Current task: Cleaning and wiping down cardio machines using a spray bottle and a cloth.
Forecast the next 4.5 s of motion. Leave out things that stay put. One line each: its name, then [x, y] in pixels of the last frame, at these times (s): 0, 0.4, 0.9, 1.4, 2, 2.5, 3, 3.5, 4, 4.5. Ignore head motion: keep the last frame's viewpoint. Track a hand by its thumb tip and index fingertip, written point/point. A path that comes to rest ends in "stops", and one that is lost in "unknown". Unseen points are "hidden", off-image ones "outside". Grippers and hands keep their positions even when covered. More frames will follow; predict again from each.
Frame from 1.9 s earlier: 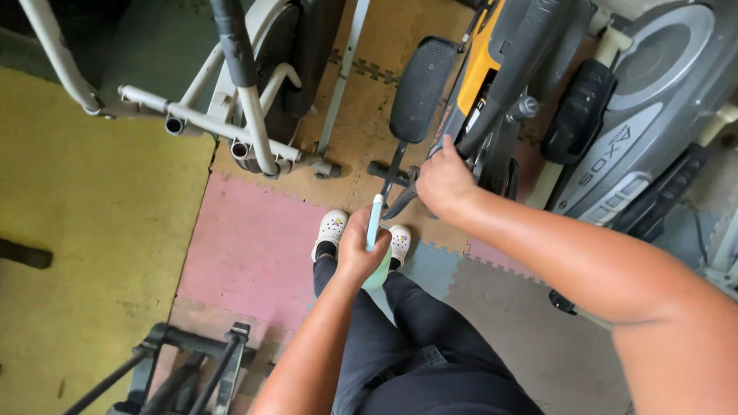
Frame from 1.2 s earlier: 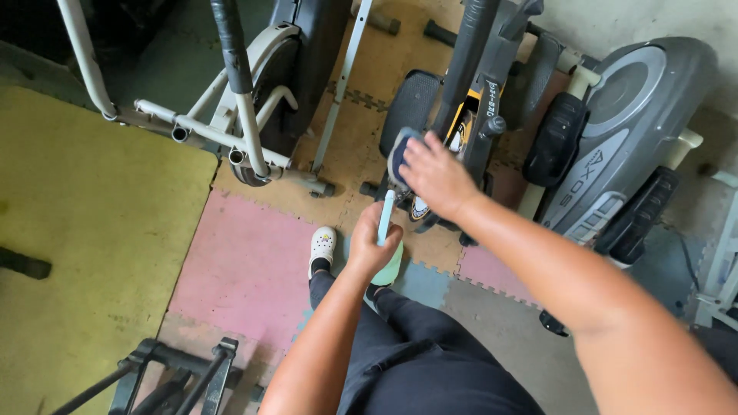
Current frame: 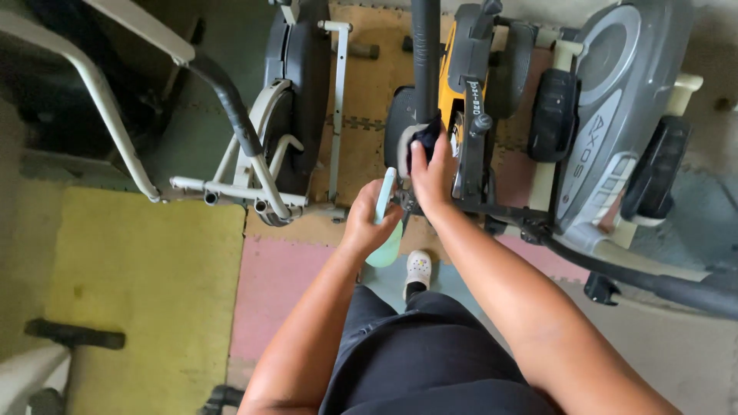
light green spray bottle: [384, 228] [356, 206] [347, 203] [349, 205] [360, 198] [369, 194] [372, 194] [372, 197] [369, 192] [362, 172]
navy, red and grey cloth: [417, 143] [415, 138] [416, 143] [407, 152] [406, 169] [409, 173] [408, 178] [407, 159] [402, 137] [417, 73]
left hand: [394, 210]/[390, 186] [370, 191]/[373, 172] [364, 191]/[369, 172] [366, 193]/[370, 178] [378, 186]/[385, 167] [390, 182]/[396, 159] [393, 182]/[399, 162] [390, 188]/[396, 166] [387, 178]/[394, 158] [380, 154]/[383, 129]
right hand: [415, 146]/[435, 123] [413, 140]/[429, 127] [415, 149]/[445, 130] [412, 158]/[439, 137] [412, 163]/[432, 153] [414, 167]/[431, 157] [410, 172]/[427, 163] [407, 159]/[424, 153] [415, 138]/[429, 127] [410, 92]/[459, 55]

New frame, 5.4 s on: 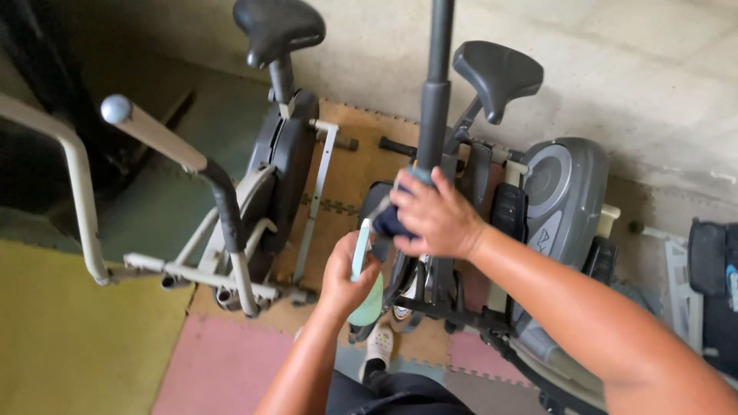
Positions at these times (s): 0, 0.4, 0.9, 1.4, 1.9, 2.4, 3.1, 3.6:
light green spray bottle: [364, 286] [380, 282] [386, 292] [394, 287] [391, 278] [372, 254] [359, 230] [346, 219]
navy, red and grey cloth: [392, 213] [383, 192] [384, 210] [413, 186] [420, 112] [397, 130] [401, 120] [404, 104]
left hand: [372, 261]/[369, 238] [387, 259]/[380, 235] [394, 268]/[386, 242] [401, 261]/[392, 234] [396, 257]/[390, 231] [384, 235]/[384, 210] [378, 210]/[383, 183] [369, 206]/[377, 176]
right hand: [398, 232]/[407, 208] [397, 203]/[404, 180] [399, 212]/[401, 192] [410, 195]/[441, 159] [434, 114]/[425, 103] [406, 122]/[413, 100] [401, 143]/[406, 124] [407, 97]/[427, 80]

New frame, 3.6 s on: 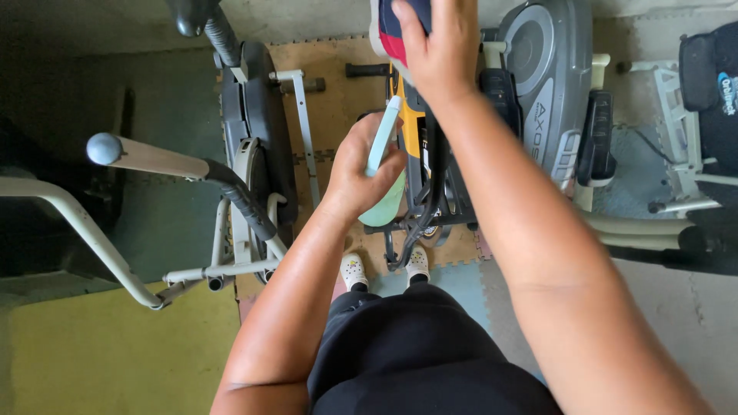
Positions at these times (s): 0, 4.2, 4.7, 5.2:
light green spray bottle: [382, 179] [459, 98] [437, 108] [418, 106]
navy, red and grey cloth: [394, 29] outside outside outside
left hand: [400, 158]/[397, 123] [470, 54]/[461, 5] [452, 71]/[443, 15] [437, 65]/[427, 7]
right hand: [396, 19]/outside outside outside outside

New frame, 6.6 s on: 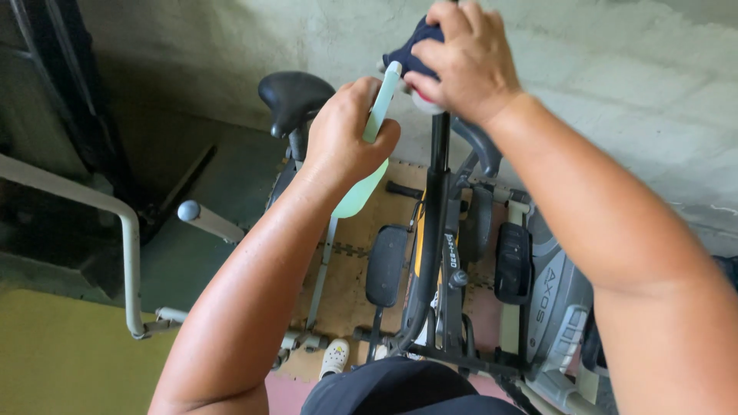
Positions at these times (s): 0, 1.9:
light green spray bottle: [364, 165] [390, 58]
left hand: [391, 122]/[382, 90] outside

